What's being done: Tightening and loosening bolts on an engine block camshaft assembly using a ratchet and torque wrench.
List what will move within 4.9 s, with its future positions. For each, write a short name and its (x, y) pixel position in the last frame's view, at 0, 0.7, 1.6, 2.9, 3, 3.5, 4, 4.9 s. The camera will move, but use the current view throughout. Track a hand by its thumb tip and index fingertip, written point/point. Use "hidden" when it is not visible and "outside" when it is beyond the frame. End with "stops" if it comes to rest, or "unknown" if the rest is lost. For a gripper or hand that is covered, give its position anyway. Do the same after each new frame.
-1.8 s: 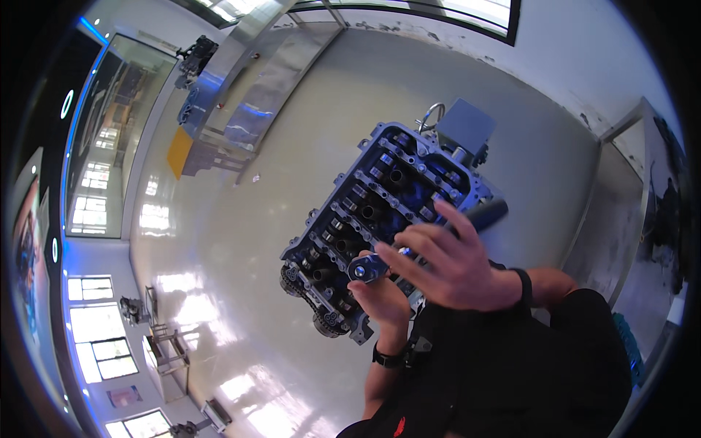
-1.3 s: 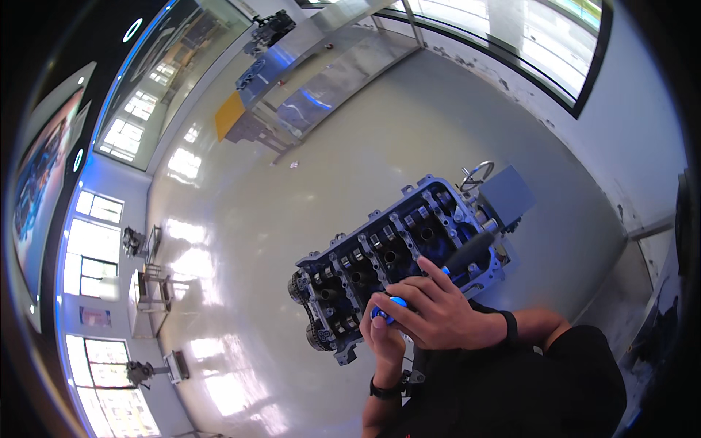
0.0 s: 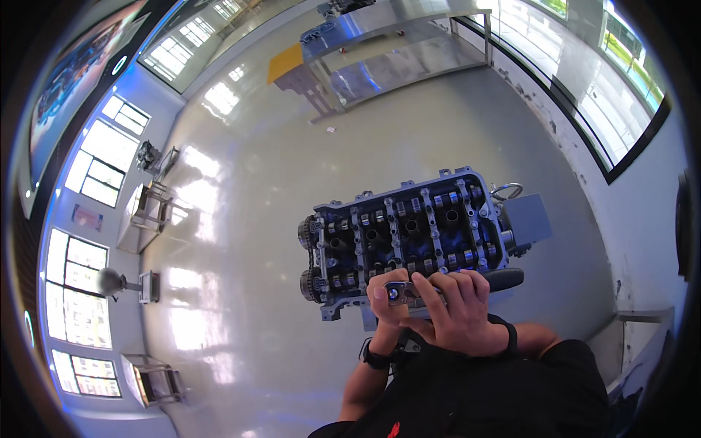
chrome ratchet wrench with black handle: (447, 287) (436, 249) (437, 254) (439, 227) (443, 251) (447, 259) (436, 261) (434, 260)
left hand: (372, 286)/(408, 284) (347, 283)/(387, 278) (382, 262)/(422, 280) (383, 262)/(406, 261) (385, 263)/(405, 260) (384, 261)/(402, 259) (394, 277)/(392, 258) (387, 268)/(395, 258)
right hand: (411, 309)/(417, 279) (410, 280)/(398, 254) (415, 273)/(403, 246) (402, 262)/(400, 235) (399, 264)/(405, 236) (403, 271)/(408, 245) (391, 280)/(398, 252) (384, 287)/(394, 260)

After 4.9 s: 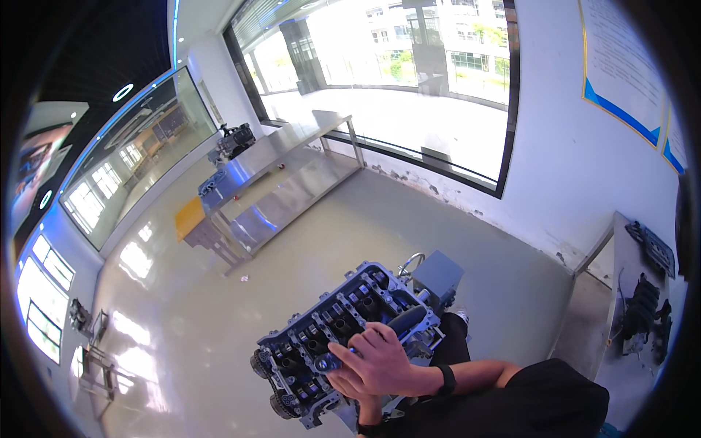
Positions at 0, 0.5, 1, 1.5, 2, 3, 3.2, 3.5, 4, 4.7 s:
chrome ratchet wrench with black handle: (369, 339) (372, 333) (366, 338) (376, 329) (356, 315) (368, 316) (381, 340) (370, 313) (367, 320) (387, 339)
left hand: (338, 366)/(340, 356) (333, 364)/(339, 351) (320, 367)/(334, 361) (353, 349)/(340, 345) (361, 347)/(359, 346) (366, 349)/(362, 349) (364, 350)/(357, 350) (373, 347)/(364, 346) (369, 353)/(364, 354) (376, 349)/(360, 350)
right hand: (339, 372)/(335, 347) (339, 368)/(338, 343) (337, 371)/(333, 349) (342, 358)/(344, 335) (345, 357)/(337, 335) (333, 357)/(335, 334) (336, 368)/(342, 344) (335, 349)/(338, 325) (337, 361)/(335, 334) (344, 364)/(347, 336)

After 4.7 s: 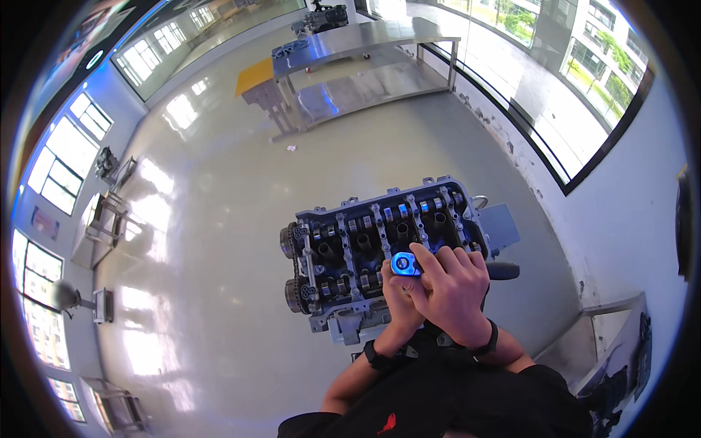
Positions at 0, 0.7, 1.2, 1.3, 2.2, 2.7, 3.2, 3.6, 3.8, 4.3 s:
chrome ratchet wrench with black handle: (452, 268) (438, 246) (444, 278) (449, 256) (426, 292) (410, 301) (443, 272) (410, 301) (449, 266) (447, 276)
left hand: (429, 272)/(411, 265) (421, 271)/(412, 287) (409, 281)/(395, 276) (404, 284)/(393, 276) (386, 255)/(404, 258) (370, 257)/(389, 259) (385, 265)/(400, 268) (381, 257)/(397, 259) (384, 270)/(400, 273) (395, 272)/(404, 273)
right hand: (404, 277)/(422, 246) (433, 264)/(433, 230) (482, 293)/(472, 285) (481, 258)/(474, 247) (455, 326)/(466, 330) (424, 354)/(431, 346) (470, 285)/(471, 266) (408, 351)/(414, 328) (460, 259)/(457, 260) (448, 280)/(435, 286)

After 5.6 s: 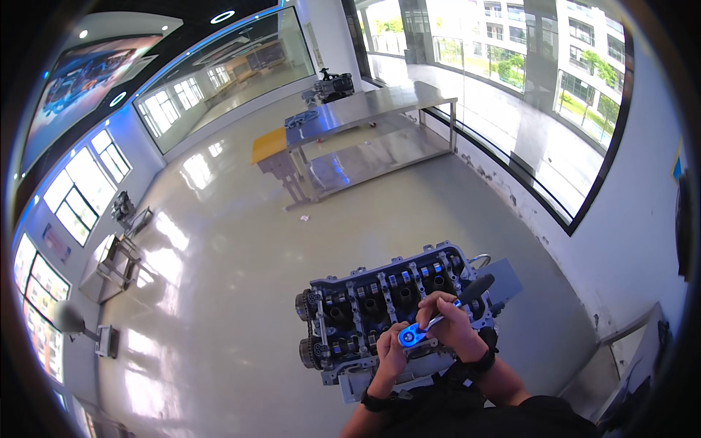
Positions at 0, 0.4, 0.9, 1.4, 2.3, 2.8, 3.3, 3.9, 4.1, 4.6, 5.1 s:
chrome ratchet wrench with black handle: (444, 313) (401, 381) (408, 371) (419, 370) (447, 317) (447, 308) (444, 303) (440, 301) (428, 345) (435, 323) (431, 325)
left hand: (391, 331)/(402, 335) (392, 338)/(401, 338) (394, 331)/(403, 327) (397, 336)/(406, 330) (398, 329)/(410, 332) (406, 332)/(417, 330) (401, 330)/(407, 330) (399, 327)/(407, 327) (385, 321)/(398, 327) (386, 320)/(400, 317) (383, 324)/(396, 322)
right hand: (436, 327)/(419, 335) (399, 381)/(385, 374) (396, 365)/(394, 356) (404, 347)/(396, 345) (427, 311)/(414, 305) (434, 295)/(413, 299) (428, 300)/(411, 301) (425, 293)/(406, 307) (409, 328)/(401, 317) (413, 315)/(406, 306) (423, 308)/(413, 303)

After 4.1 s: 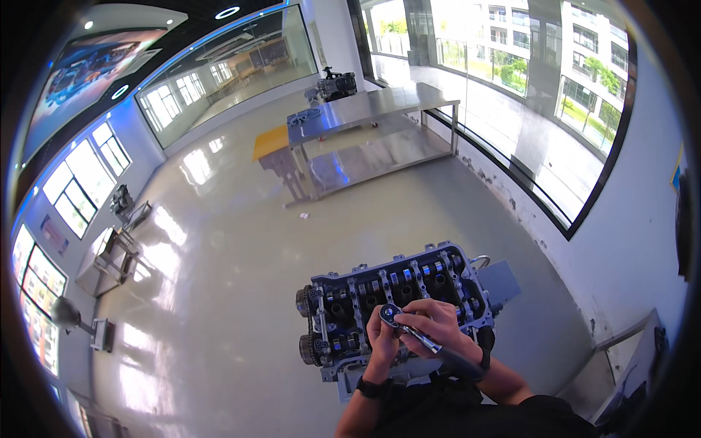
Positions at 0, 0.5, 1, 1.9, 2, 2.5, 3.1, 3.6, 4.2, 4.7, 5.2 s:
chrome ratchet wrench with black handle: (429, 343) (436, 321) (432, 323) (441, 313) (441, 302) (437, 295) (448, 321) (444, 323) (435, 317) (436, 334) (435, 349)
left hand: (387, 319)/(399, 325) (387, 318)/(401, 315) (384, 321)/(396, 320) (379, 316)/(395, 316) (386, 319)/(398, 320) (400, 322)/(397, 322) (396, 318)/(405, 311) (397, 321)/(409, 320) (390, 322)/(401, 320) (388, 322)/(404, 325) (393, 326)/(403, 320)
right hand: (411, 325)/(404, 313) (415, 312)/(408, 303) (425, 305)/(415, 300) (417, 322)/(413, 315) (425, 301)/(414, 301) (428, 286)/(414, 288) (422, 318)/(410, 305) (424, 312)/(410, 311) (415, 307)/(398, 305) (407, 330)/(397, 319) (412, 333)/(401, 316)

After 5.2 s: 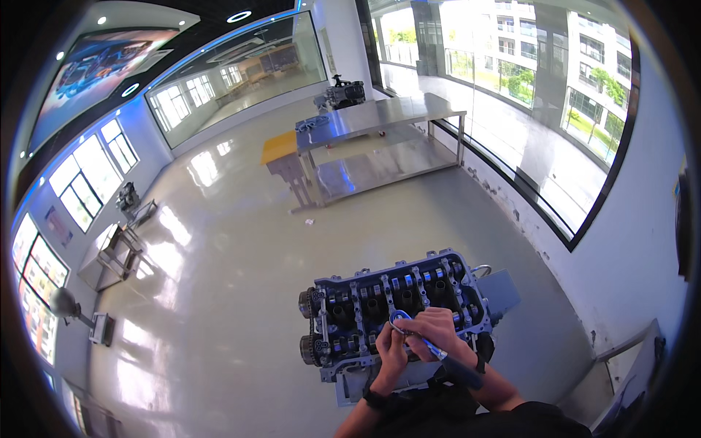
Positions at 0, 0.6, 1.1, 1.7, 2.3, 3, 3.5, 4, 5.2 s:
chrome ratchet wrench with black handle: (435, 350) (443, 342) (439, 338) (443, 303) (428, 296) (437, 309) (442, 307) (442, 298) (445, 333)
left hand: (394, 327)/(405, 322) (397, 328)/(407, 323) (391, 325)/(408, 319) (396, 329)/(410, 328) (391, 327)/(406, 326) (392, 331)/(406, 337) (392, 326)/(408, 331) (395, 327)/(411, 328) (403, 323)/(414, 324)
right hand: (413, 333)/(402, 317) (416, 333)/(404, 315) (409, 326)/(402, 306) (424, 301)/(402, 294) (416, 295)/(392, 294) (418, 301)/(401, 287) (419, 304)/(402, 295) (427, 295)/(406, 291) (423, 315)/(409, 301)

